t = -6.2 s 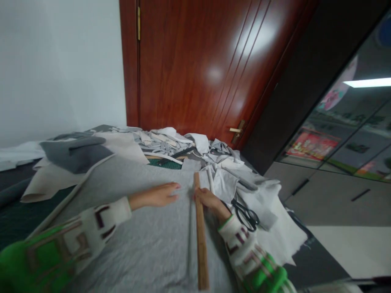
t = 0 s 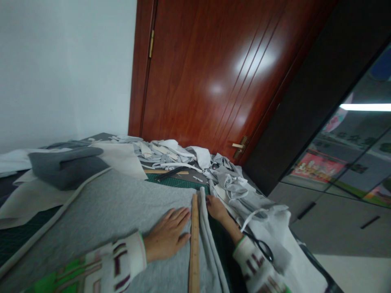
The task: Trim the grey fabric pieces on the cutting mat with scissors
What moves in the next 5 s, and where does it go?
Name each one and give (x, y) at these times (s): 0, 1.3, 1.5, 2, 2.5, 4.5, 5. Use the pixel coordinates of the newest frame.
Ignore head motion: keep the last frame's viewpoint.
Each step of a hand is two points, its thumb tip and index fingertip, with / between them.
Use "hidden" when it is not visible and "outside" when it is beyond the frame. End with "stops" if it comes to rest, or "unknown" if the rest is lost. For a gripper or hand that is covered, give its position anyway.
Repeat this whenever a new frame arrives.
wooden ruler: (195, 244) (198, 251) (201, 249) (204, 244) (212, 237) (217, 244) (217, 244)
large light grey fabric piece: (119, 213) (126, 209) (126, 209) (126, 209) (126, 209) (138, 244) (139, 260)
left hand: (190, 235)/(193, 216) (193, 242)/(196, 218) (202, 242)/(204, 215) (195, 278)/(206, 221) (207, 256)/(212, 215) (146, 206)/(146, 207) (169, 231)/(177, 215)
right hand: (208, 200)/(206, 200) (217, 217)/(216, 218) (218, 217)/(219, 216) (216, 214)/(220, 213) (219, 221)/(219, 220) unknown

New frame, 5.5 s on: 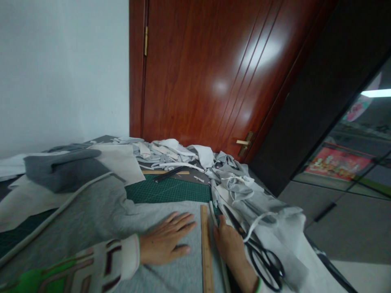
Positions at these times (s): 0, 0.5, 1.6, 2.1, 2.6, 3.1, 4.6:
wooden ruler: (206, 254) (206, 254) (206, 254) (206, 254) (206, 254) (206, 268) (212, 262)
large light grey fabric piece: (125, 228) (131, 221) (110, 285) outside outside (120, 228) (120, 228)
right hand: (219, 227)/(219, 219) (223, 224)/(222, 225) (223, 228)/(226, 231) (224, 230)/(225, 233) (215, 230)/(220, 232) (219, 225)/(222, 223) (223, 218)/(224, 219)

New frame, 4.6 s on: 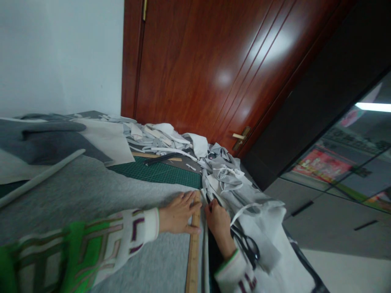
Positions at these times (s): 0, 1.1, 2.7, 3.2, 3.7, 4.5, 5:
wooden ruler: (194, 244) (193, 242) hidden (193, 232) (192, 228) (192, 230) (192, 235)
right hand: (209, 206)/(210, 207) (210, 206)/(210, 207) (210, 207)/(210, 209) (210, 207)/(210, 209) (208, 214)/(207, 216) (195, 191)/(191, 194) (174, 180)/(176, 180)

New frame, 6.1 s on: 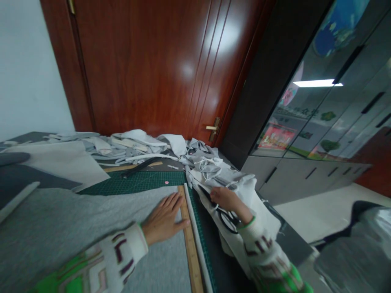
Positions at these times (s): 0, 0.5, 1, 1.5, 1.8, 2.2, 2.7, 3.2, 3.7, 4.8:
wooden ruler: (189, 238) (188, 238) (189, 238) (188, 231) (187, 231) (188, 231) (189, 233) (190, 235) (191, 240) (193, 247)
small pink tailor's chalk: (167, 183) (167, 183) (168, 181) (169, 178) (169, 177) (183, 190) (185, 189) (186, 189) (192, 201) (198, 226)
right hand: (214, 196)/(211, 197) (169, 184)/(170, 182) unknown

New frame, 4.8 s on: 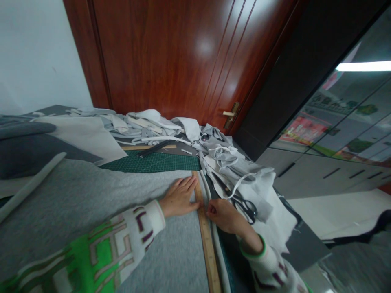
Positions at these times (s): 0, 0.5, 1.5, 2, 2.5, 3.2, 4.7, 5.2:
wooden ruler: (205, 228) (206, 232) (206, 233) (205, 232) (205, 232) (204, 231) (204, 233) (205, 236)
small pink tailor's chalk: (211, 210) (215, 227) (219, 261) hidden hidden (212, 239) (215, 225) (216, 224)
left hand: (200, 203)/(197, 180) (204, 203)/(197, 181) (204, 203)/(198, 180) (204, 203)/(197, 180) (203, 202)/(197, 180) (203, 202)/(197, 180) (206, 246)/(205, 212) (208, 248)/(203, 205)
right hand: (210, 212)/(208, 216) (216, 230)/(212, 234) (225, 262)/(222, 269) (229, 274)/(222, 279) outside (212, 239)/(211, 238) (214, 221)/(214, 225) (215, 223)/(216, 228)

